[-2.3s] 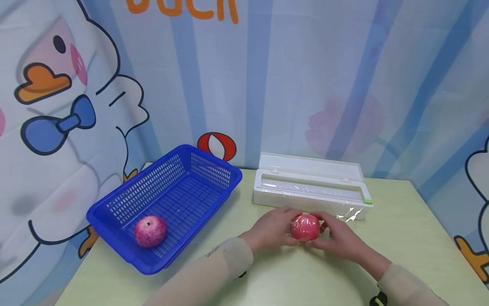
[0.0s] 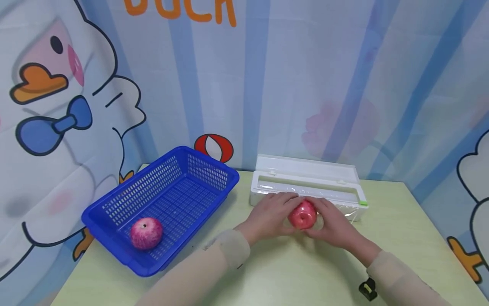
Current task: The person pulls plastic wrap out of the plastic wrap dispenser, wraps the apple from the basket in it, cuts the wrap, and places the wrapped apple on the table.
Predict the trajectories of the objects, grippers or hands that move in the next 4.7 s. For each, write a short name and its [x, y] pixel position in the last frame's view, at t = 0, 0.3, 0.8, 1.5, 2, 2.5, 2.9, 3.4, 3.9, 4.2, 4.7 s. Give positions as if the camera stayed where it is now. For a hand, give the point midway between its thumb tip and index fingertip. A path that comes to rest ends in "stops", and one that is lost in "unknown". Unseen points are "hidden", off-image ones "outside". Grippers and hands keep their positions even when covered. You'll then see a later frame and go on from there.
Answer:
red apple: [303, 215] [306, 213] [306, 209] [305, 207] [305, 204] [305, 203] [307, 202] [309, 199] stops
clear plastic wrap: [307, 209] [308, 207] [309, 204] [307, 203] [307, 200] [306, 200] [308, 198] [310, 197] stops
left hand: [295, 210] [297, 209] [300, 205] [299, 203] [300, 200] [300, 197] [299, 197] [297, 194] [297, 193] stops
right hand: [298, 210] [300, 207] [301, 206] [303, 201] [303, 202] [303, 201] [303, 199] [302, 197] [304, 196] [306, 196] [308, 193]

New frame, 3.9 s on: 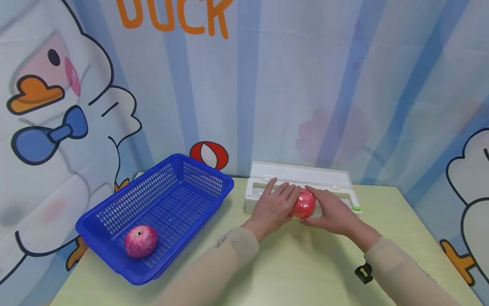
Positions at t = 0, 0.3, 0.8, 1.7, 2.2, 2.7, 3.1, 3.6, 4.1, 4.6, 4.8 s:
red apple: [303, 204] [301, 204] [303, 201] [308, 175] [310, 165] [313, 159] [315, 155] [318, 152] [321, 180] [322, 192] [319, 207]
clear plastic wrap: [304, 201] [302, 201] [303, 198] [308, 182] [310, 175] [312, 170] [313, 167] [316, 165] [319, 185] [321, 194] [318, 205]
left hand: [292, 198] [291, 198] [292, 195] [296, 174] [297, 165] [300, 159] [301, 155] [304, 154] [306, 177] [306, 189] [305, 201]
right hand: [298, 200] [300, 200] [302, 198] [308, 176] [310, 167] [312, 161] [314, 156] [317, 156] [319, 180] [320, 193] [318, 206]

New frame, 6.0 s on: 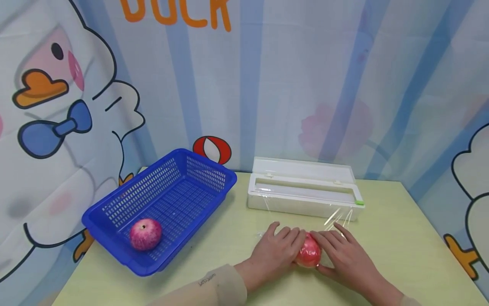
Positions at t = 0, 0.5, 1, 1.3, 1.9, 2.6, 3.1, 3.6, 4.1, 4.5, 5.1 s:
red apple: [307, 251] [304, 243] [303, 235] [304, 231] [303, 228] [303, 222] [306, 218] [309, 214] [309, 211] [308, 209] [314, 190]
clear plastic wrap: [307, 231] [305, 229] [304, 222] [304, 220] [303, 218] [303, 216] [306, 212] [309, 209] [309, 207] [308, 205] [314, 192]
left hand: [296, 239] [295, 235] [295, 228] [296, 225] [297, 221] [300, 212] [297, 214] [298, 210] [299, 206] [299, 204] [304, 188]
right hand: [307, 242] [303, 235] [302, 230] [302, 225] [301, 222] [301, 218] [303, 213] [304, 210] [304, 207] [304, 204] [308, 188]

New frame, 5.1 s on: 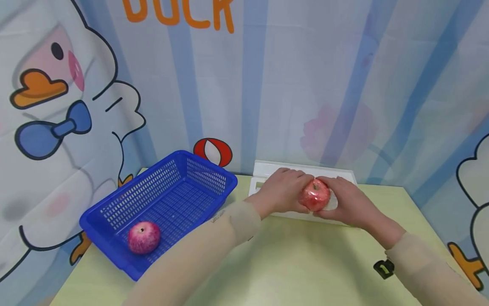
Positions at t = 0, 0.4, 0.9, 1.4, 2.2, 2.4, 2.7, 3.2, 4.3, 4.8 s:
red apple: [316, 195] [320, 173] [322, 158] [324, 151] [325, 184] [322, 206] [315, 232] [309, 234] stops
clear plastic wrap: [316, 196] [319, 180] [320, 169] [320, 163] [322, 185] [320, 204] [314, 223] stops
left hand: [305, 192] [309, 175] [311, 162] [313, 156] [314, 185] [311, 205] [306, 226] [303, 228] stops
right hand: [310, 193] [311, 176] [313, 162] [315, 156] [317, 186] [314, 205] [308, 226] stops

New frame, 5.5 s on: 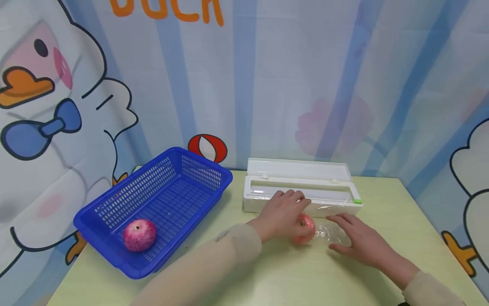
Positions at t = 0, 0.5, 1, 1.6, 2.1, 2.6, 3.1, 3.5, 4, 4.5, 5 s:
green slide cutter: [357, 201] [357, 201] [357, 201] hidden hidden hidden [345, 201] [321, 199] hidden hidden hidden
left hand: [306, 211] [328, 201] [344, 194] [348, 195] [348, 195] [345, 193] [334, 193] [309, 192] [262, 187] [247, 184] [274, 194]
right hand: [321, 225] [336, 234] [348, 214] [344, 198] [344, 197] [344, 198] [342, 198] stops

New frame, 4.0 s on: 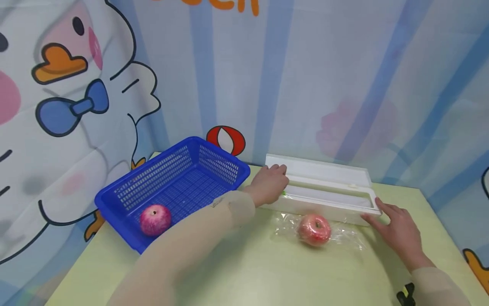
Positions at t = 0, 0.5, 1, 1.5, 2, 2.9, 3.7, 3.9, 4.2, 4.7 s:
left hand: [278, 186] [263, 181] [290, 194] [290, 194] [290, 200] [294, 206] [289, 202] [291, 205] [301, 214] [304, 218]
right hand: [359, 203] [358, 202] [358, 203] [347, 207] [349, 214] [319, 205] [321, 209] [322, 210] [322, 212] [322, 216]

